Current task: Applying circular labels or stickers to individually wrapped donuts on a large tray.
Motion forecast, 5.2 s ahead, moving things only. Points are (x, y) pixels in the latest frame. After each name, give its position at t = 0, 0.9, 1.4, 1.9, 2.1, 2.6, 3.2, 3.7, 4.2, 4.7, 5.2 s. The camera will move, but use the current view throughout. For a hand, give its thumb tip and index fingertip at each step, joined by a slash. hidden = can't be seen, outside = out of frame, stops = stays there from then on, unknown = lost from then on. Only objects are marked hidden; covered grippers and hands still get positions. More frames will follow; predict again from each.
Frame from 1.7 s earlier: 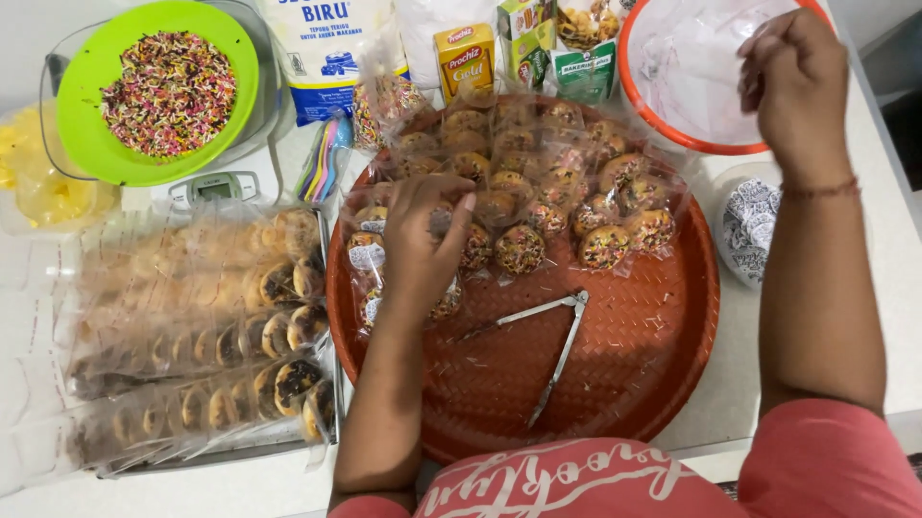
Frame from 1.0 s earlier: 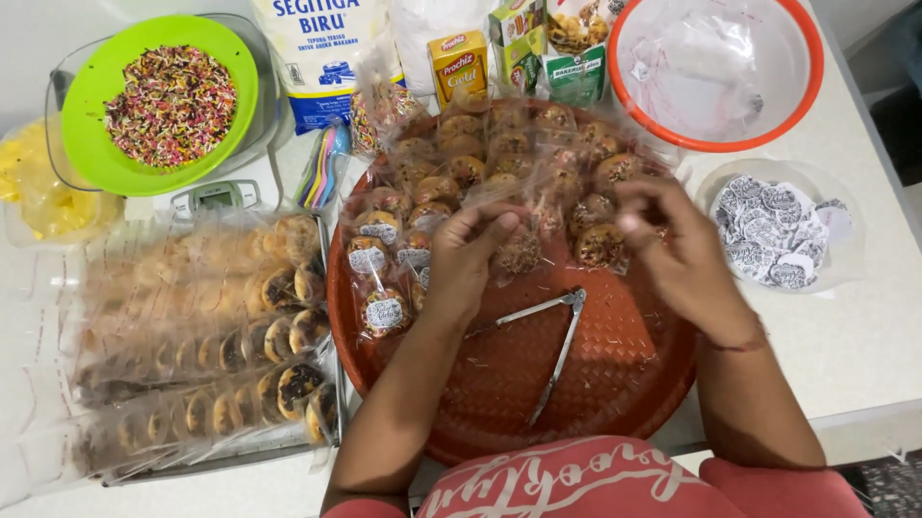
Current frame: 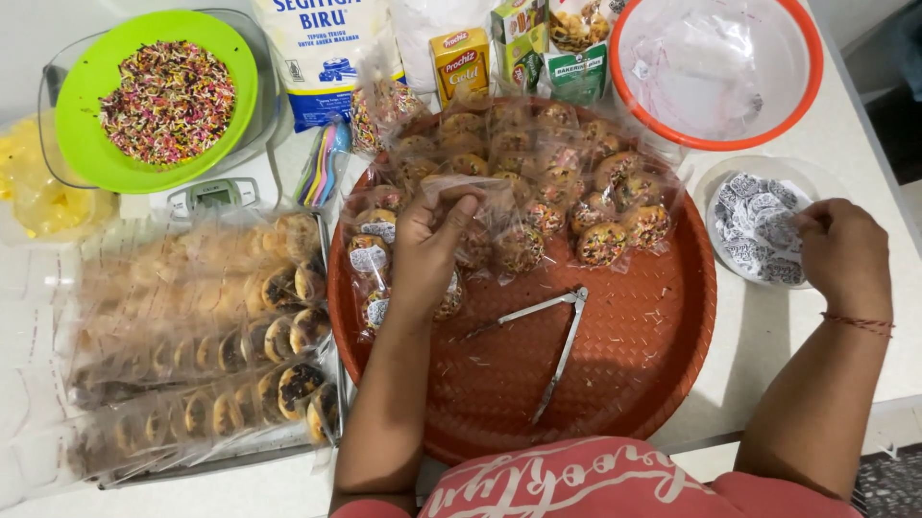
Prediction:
empty clear plastic bag: (473, 206) (449, 200) (462, 197) (476, 196) (478, 194) (422, 184) (473, 195) hidden hidden hidden hidden
wrapped sprinkle donut: (473, 248) (473, 248) (473, 248) (473, 248) (473, 248) (473, 248) (473, 248) (473, 248) (473, 248) (472, 242) (512, 226)
round printed label: hidden (789, 216) (617, 186) (530, 172) (526, 185) (747, 171) hidden hidden hidden hidden hidden
left hand: (471, 197)/(479, 197) (454, 192)/(455, 184) (470, 194)/(468, 183) (484, 194)/(490, 191) (486, 193)/(490, 194) (422, 184)/(416, 172) (475, 211)/(475, 199) (382, 188)/(360, 171) (398, 186)/(376, 166) (406, 186)/(392, 163) (536, 258)/(518, 207)
right hand: (802, 218)/(799, 224) (788, 214)/(790, 219) (630, 186)/(621, 167) (548, 199)/(545, 168) (532, 207)/(533, 186) (757, 179)/(764, 157) (489, 265)/(475, 178) (628, 58)/(650, 36) (476, 218)/(478, 175) (479, 216)/(480, 209) (540, 252)/(525, 233)

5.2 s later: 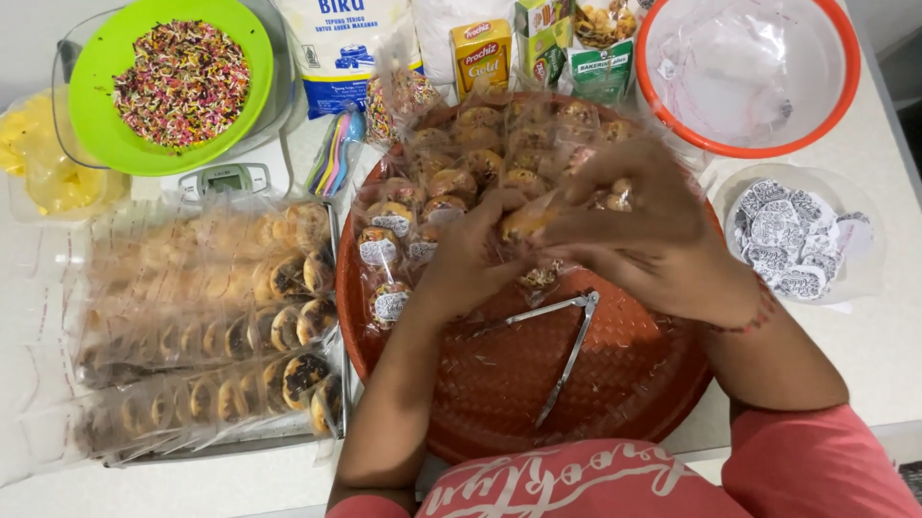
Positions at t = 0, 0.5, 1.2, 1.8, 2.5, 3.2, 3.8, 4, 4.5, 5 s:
wrapped sprinkle donut: (527, 227) (433, 176) (460, 183) (509, 235) (517, 244) (514, 226) (512, 220) (514, 220) (513, 217) (506, 207)
round printed label: hidden hidden (817, 196) (560, 170) (554, 229) (541, 207) (531, 217) (534, 219) (527, 224) (518, 216)
left hand: (550, 261)/(534, 207) (466, 190)/(381, 155) (488, 199)/(471, 176) (535, 267)/(532, 217) (529, 263)/(525, 218) (533, 254)/(527, 209) (532, 246)/(525, 200) (533, 244)/(526, 197) (534, 234)/(527, 195) (512, 227)/(505, 186)
right hand: (557, 258)/(543, 237) (768, 234)/(794, 213) (821, 193)/(817, 189) (574, 167)/(580, 143) (560, 211)/(555, 187) (590, 159)/(536, 168) (575, 177)/(544, 189) (571, 179)/(546, 197) (563, 194)/(544, 200) (536, 220)/(562, 116)

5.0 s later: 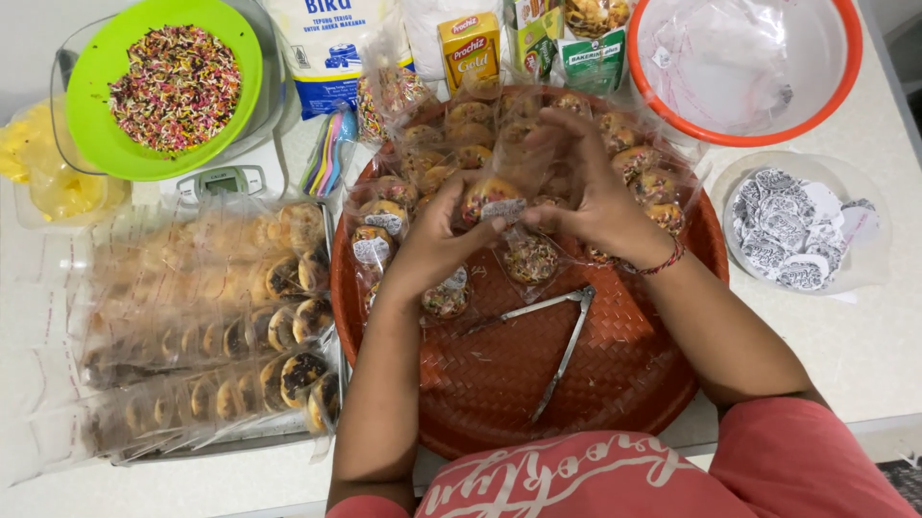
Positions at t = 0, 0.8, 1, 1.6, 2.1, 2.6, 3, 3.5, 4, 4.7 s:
wrapped sprinkle donut: (491, 201) (538, 176) (508, 188) (478, 235) (471, 232) (481, 227) stops
wrapped sprinkle donut: (530, 259) (530, 259) (539, 261) (579, 301) (581, 293) stops
labeled wrapped sprinkle donut: (444, 294) (444, 294) (444, 294) (444, 294) (444, 294) (457, 287) (462, 258) (459, 248) stops
labeled wrapped sprinkle donut: (372, 296) (372, 296) (372, 296) (372, 296) (372, 296) (372, 296) (372, 296) (372, 296) (394, 299) (414, 320)
round printed label: (503, 210) hidden hidden hidden hidden (487, 241) stops
left hand: (500, 221)/(493, 180) (526, 261)/(499, 234) (533, 261)/(520, 236) (570, 350)/(570, 309) (451, 289)/(427, 241) (454, 310)/(428, 253) (456, 274)/(452, 242) (456, 267)/(436, 231) (394, 313)/(358, 283) (414, 335)/(397, 305)
right hand: (523, 213)/(547, 108) (536, 189)/(573, 112) (515, 203)/(529, 142) (486, 253)/(471, 224) (478, 234)/(479, 186) (497, 216)/(494, 184) (501, 211)/(496, 183) stops

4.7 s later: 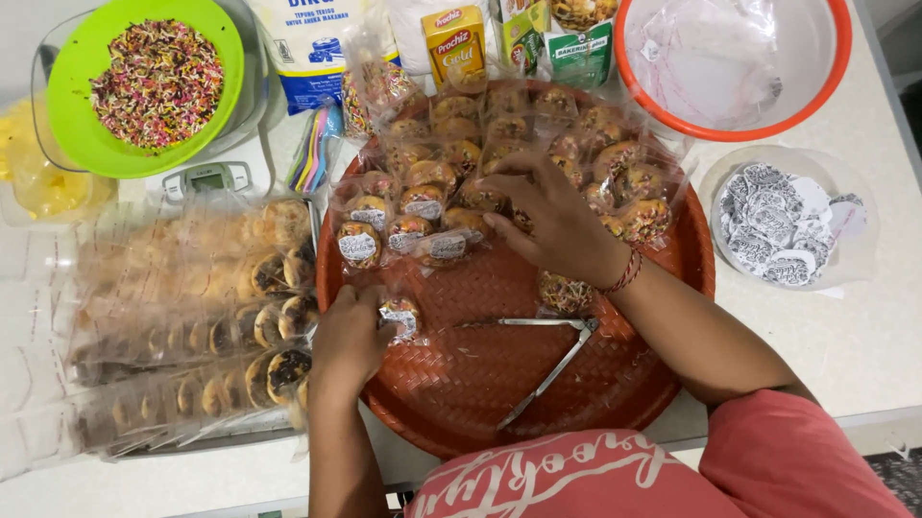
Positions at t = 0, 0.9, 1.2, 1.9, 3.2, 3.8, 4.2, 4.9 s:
wrapped sprinkle donut: (566, 292) (566, 292) (566, 292) (532, 245) (501, 248) (506, 248) (498, 244) (509, 250)
labeled wrapped sprinkle donut: (399, 319) (387, 257) (388, 271) stops
round printed label: hidden hidden hidden hidden hidden (651, 191) (561, 170) (543, 184)
left hand: (401, 334)/(383, 303) (390, 272)/(356, 257) (363, 287)/(319, 242) (549, 287)/(522, 204) (523, 257)/(489, 211) (529, 263)/(508, 237) (517, 256)/(492, 241) (528, 270)/(512, 239)
right hand: (488, 209)/(479, 181) (495, 199)/(492, 173) (577, 219)/(577, 191) (573, 268)/(575, 284) (763, 227)/(805, 215) (666, 198)/(650, 187) (574, 177)/(569, 158) (554, 177)/(565, 129)

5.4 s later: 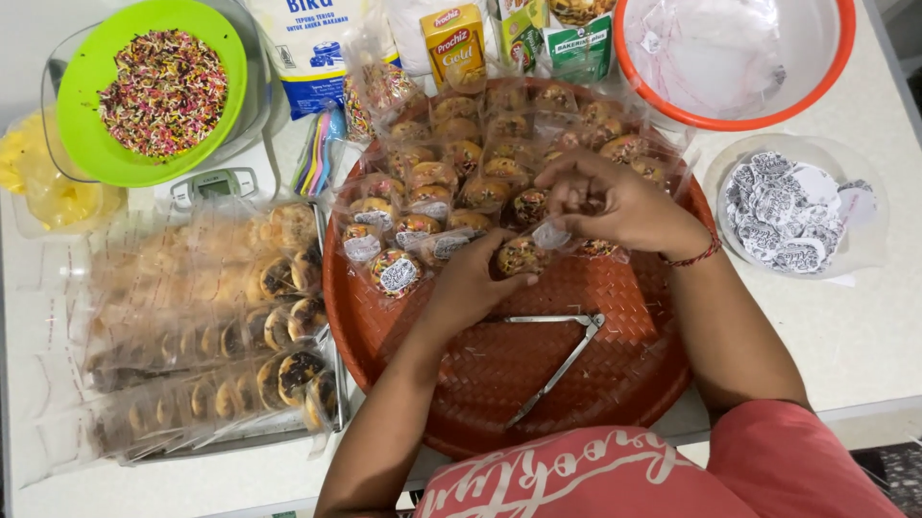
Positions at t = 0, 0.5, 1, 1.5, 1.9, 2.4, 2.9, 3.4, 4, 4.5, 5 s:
wrapped sprinkle donut: (519, 258) (521, 252) (515, 245) (514, 243) (514, 243) (527, 250) (534, 236) (515, 226) stops
round printed label: (552, 233) (535, 240) (523, 232) (524, 236) (524, 243) (538, 262) (537, 251) (532, 244) (526, 236) stops
left hand: (537, 277)/(526, 244) (537, 269)/(524, 240) (531, 259)/(520, 230) (527, 256)/(516, 227) (533, 255)/(520, 230) (537, 275)/(529, 241) (528, 285)/(511, 260) (529, 279)/(525, 257) (534, 282)/(520, 289) (532, 281)/(526, 286) (535, 284)/(530, 286)
right hand: (556, 224)/(537, 178) (550, 209)/(528, 183) (555, 202)/(524, 177) (550, 213)/(520, 188) (545, 215)/(521, 198) (562, 242)/(547, 163) (551, 249)/(533, 198) (525, 252)/(526, 192) (713, 122)/(709, 115) (680, 89)/(693, 43) (618, 234)/(612, 221)

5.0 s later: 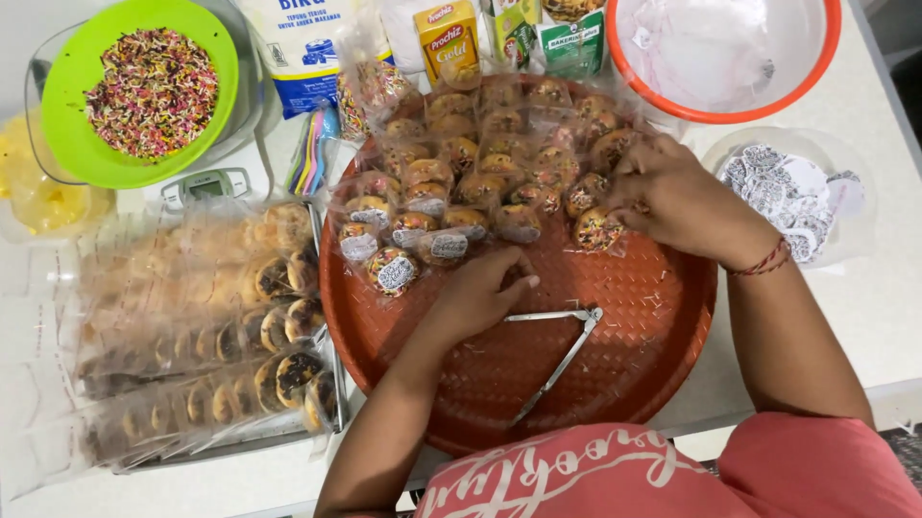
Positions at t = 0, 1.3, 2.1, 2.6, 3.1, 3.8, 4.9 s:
wrapped sprinkle donut: (598, 229) (534, 265) (532, 264) (516, 251) (510, 257) (521, 248) (518, 236)
round printed label: hidden hidden (752, 194) (744, 151) (559, 167) (536, 226) (526, 237)
left hand: (534, 280)/(528, 283) (538, 289)/(546, 239) (535, 287)/(545, 242) (539, 276)/(529, 230) (525, 281)/(520, 212) (528, 265)/(527, 231) (532, 263)/(521, 222)
right hand: (615, 228)/(608, 216) (761, 213)/(787, 181) (764, 209)/(766, 208) (762, 162)/(750, 152) (573, 161)/(561, 144) (538, 205)/(539, 194) (564, 189)/(534, 207)

